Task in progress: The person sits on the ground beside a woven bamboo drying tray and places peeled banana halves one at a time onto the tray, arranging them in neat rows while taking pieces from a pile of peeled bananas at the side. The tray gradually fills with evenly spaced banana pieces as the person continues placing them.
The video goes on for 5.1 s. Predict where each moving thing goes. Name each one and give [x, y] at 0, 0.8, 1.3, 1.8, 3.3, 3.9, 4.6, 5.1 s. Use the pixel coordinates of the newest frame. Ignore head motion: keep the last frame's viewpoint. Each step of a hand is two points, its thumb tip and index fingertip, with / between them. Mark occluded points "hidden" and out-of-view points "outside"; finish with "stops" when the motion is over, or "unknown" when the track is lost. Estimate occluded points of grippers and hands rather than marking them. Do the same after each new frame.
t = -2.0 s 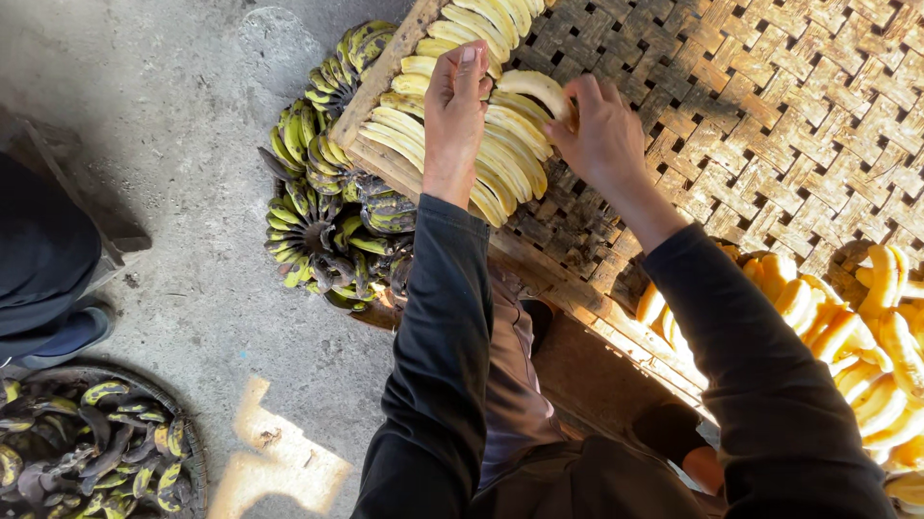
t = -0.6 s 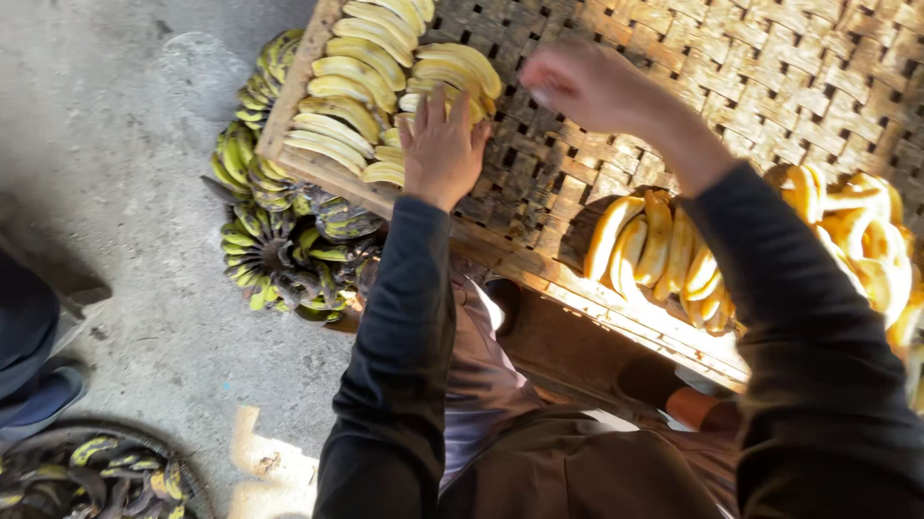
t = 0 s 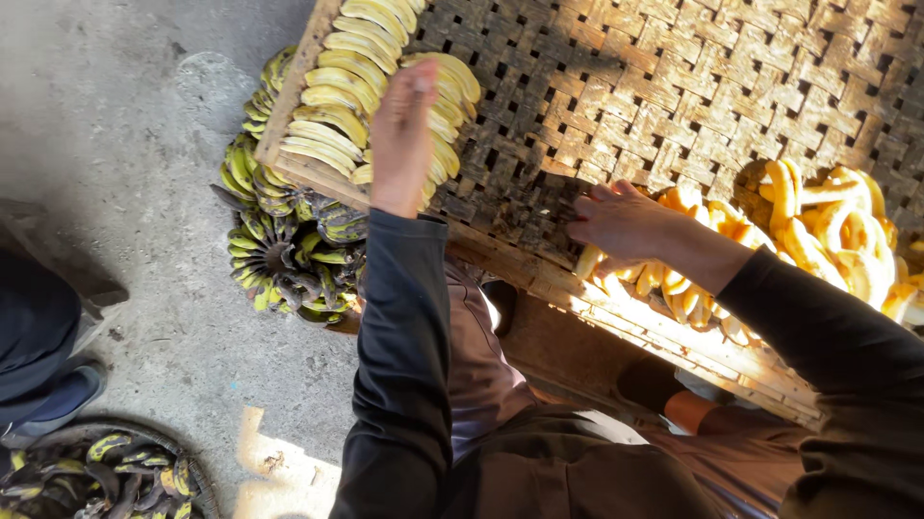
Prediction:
peeled banana piece: [593, 252] [439, 32] [442, 36] outside [461, 32] stops
peeled banana piece: [587, 250] [587, 250] [587, 250] [587, 250] [602, 260] outside outside outside
left hand: [425, 84]/[435, 69] [312, 71]/[323, 63] [348, 52]/[366, 47] [460, 92]/[437, 59] [487, 81]/[464, 49] [395, 28]/[376, 9] stops
right hand: [599, 275]/[575, 240] [452, 53]/[451, 30] [424, 47]/[433, 22] outside [605, 272]/[583, 261] [475, 3]/outside [450, 2]/outside outside

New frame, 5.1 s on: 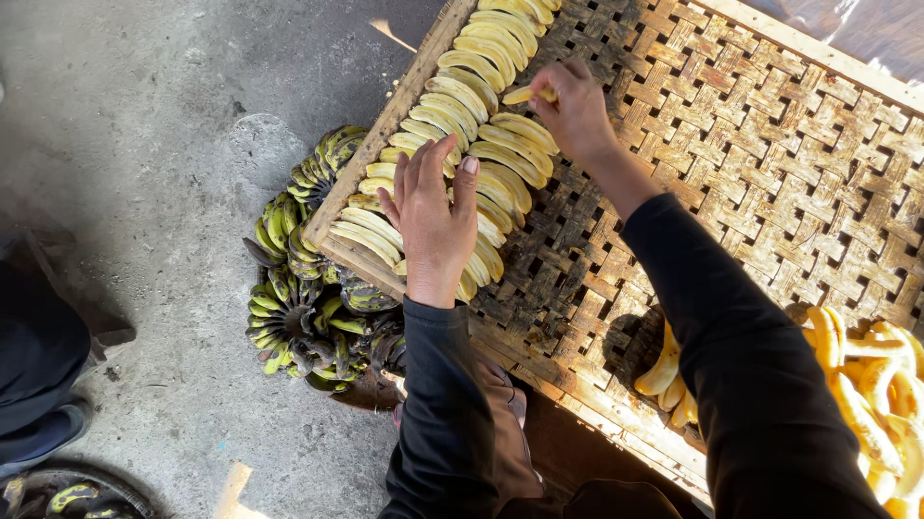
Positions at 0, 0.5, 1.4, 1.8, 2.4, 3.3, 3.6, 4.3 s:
peeled banana piece: [528, 95] [537, 111] stops
peeled banana piece: [663, 360] [663, 360] [637, 333] [546, 88] [527, 91] [560, 83] hidden hidden
left hand: [473, 163]/[456, 142] [473, 171]/[456, 151] [505, 175]/[489, 150] [486, 168]/[467, 140] [486, 165]/[469, 139] [485, 163]/[466, 138] [474, 172]/[457, 152] [512, 181]/[495, 157]
right hand: [530, 95]/[539, 90] [605, 179]/[603, 160] [629, 341]/[637, 314] [570, 105]/[580, 93] [527, 99]/[534, 69] [570, 85]/[575, 84] [688, 192]/[692, 170] [689, 397]/[682, 370]

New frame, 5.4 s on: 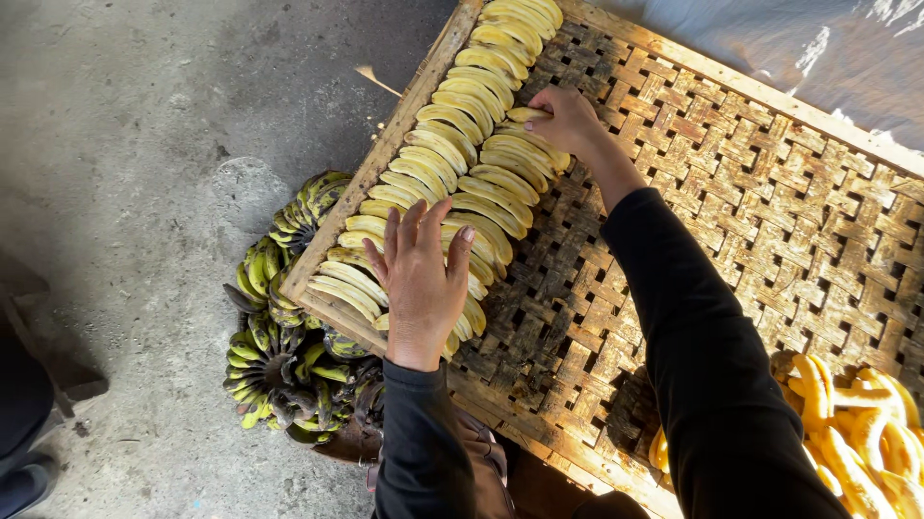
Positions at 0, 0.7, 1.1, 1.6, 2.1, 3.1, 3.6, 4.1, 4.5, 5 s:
peeled banana piece: [531, 117] [546, 104] hidden hidden hidden [540, 128] [540, 128] hidden hidden hidden
peeled banana piece: hidden hidden [683, 423] [689, 434] [655, 318] [548, 70] [565, 64] hidden hidden hidden
peeled banana piece: hidden hidden hidden hidden [657, 394] [657, 394] [657, 394] [657, 394] [635, 401] [601, 320]
left hand: [468, 234]/[450, 205] [466, 236]/[447, 206] [499, 241]/[482, 212] [538, 251]/[528, 226] [510, 246]/[498, 219] [484, 237]/[466, 205] [484, 239]/[464, 207] [483, 236]/[465, 207] [487, 242]/[471, 215] [463, 237]/[445, 209]
right hand: [521, 124]/[532, 104] [554, 96]/[566, 95] [640, 223]/[634, 197] [704, 458]/[663, 404] [635, 320]/[626, 299] [548, 83]/[561, 58] [575, 60]/[585, 57] [611, 186]/[613, 157] [664, 417]/[614, 405] [607, 343]/[593, 306]

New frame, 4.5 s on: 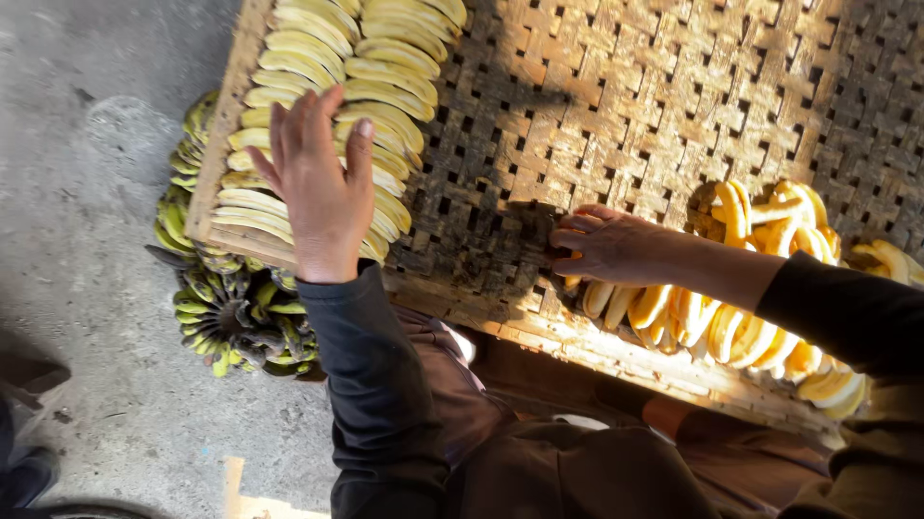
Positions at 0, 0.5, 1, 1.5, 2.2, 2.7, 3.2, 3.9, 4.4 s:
peeled banana piece: [573, 262] [532, 192] [415, 156] [407, 269] [419, 253] [427, 254] stops
peeled banana piece: hidden hidden hidden hidden hidden [648, 297] [648, 297] [621, 150] [486, 21]
left hand: [366, 122]/[342, 93] [335, 120]/[307, 91] [235, 129]/[199, 100] [233, 144]/[196, 116] [245, 148]/[213, 125] [252, 154]/[229, 134] [291, 138]/[269, 120] [289, 133]/[262, 109] [337, 107]/[309, 82]
right hand: [597, 269]/[550, 270] [536, 211]/[517, 177] [418, 168]/[417, 144] [405, 281]/[400, 257] [419, 268]/[421, 258] [595, 277]/[590, 251] [648, 312]/[623, 259] [595, 168]/[587, 142] [474, 11]/[457, 12]

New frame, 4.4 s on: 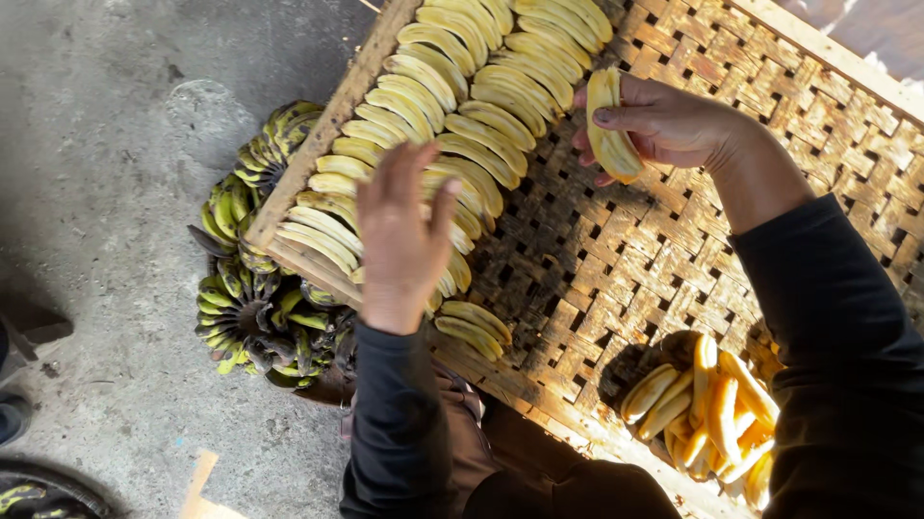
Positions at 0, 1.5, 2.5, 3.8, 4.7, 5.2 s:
peeled banana piece: [609, 125] outside hidden hidden outside outside
peeled banana piece: [751, 386] [751, 386] [751, 386] [756, 371] outside outside
left hand: [454, 177]/[432, 146] [450, 196]/[425, 156] [457, 205]/[443, 168] [458, 206]/[442, 173] [440, 197]/[417, 160] [453, 201]/[427, 162]
right hand: [598, 111]/[576, 104] outside [796, 219]/[790, 191] [721, 369]/[737, 329] outside unknown

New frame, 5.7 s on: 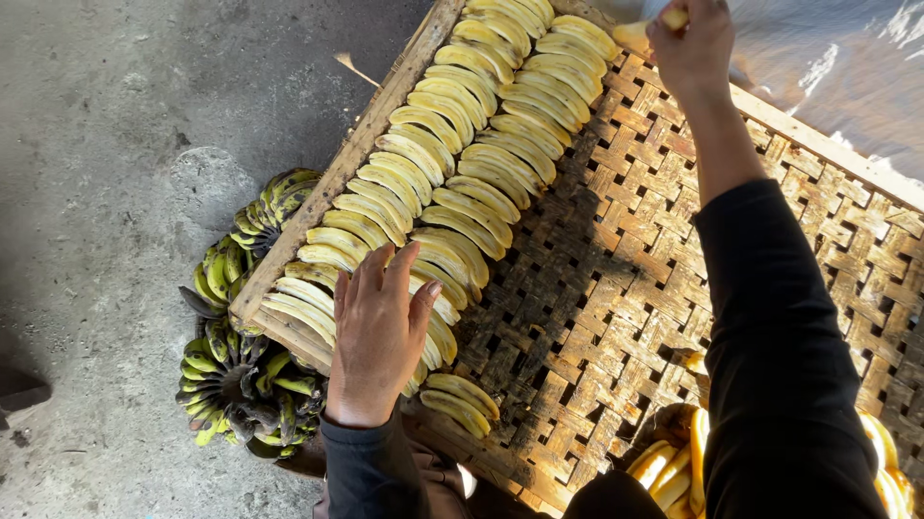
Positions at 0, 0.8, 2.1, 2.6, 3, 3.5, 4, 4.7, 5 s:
peeled banana piece: [650, 464] [650, 464] [537, 350] [481, 332] [483, 330] [485, 337] stops
peeled banana piece: hidden [702, 450] [702, 450] [702, 450] [702, 450] [702, 450] [680, 433] [496, 326] [476, 317]
left hand: [433, 288]/[412, 247] [436, 294]/[416, 253] [444, 331]/[431, 301] [442, 352]/[434, 347] [449, 384]/[436, 369] [473, 357]/[461, 349] [496, 353]/[480, 331] [456, 337]/[450, 329] [453, 328]/[449, 319]
right hand: [653, 17]/[671, 5] [705, 234]/[701, 223] [536, 390]/[540, 365] [473, 374]/[490, 359] [491, 382]/[506, 386] [567, 431]/[570, 415] [661, 473]/[688, 429] [498, 356]/[504, 325] [479, 340]/[483, 320]

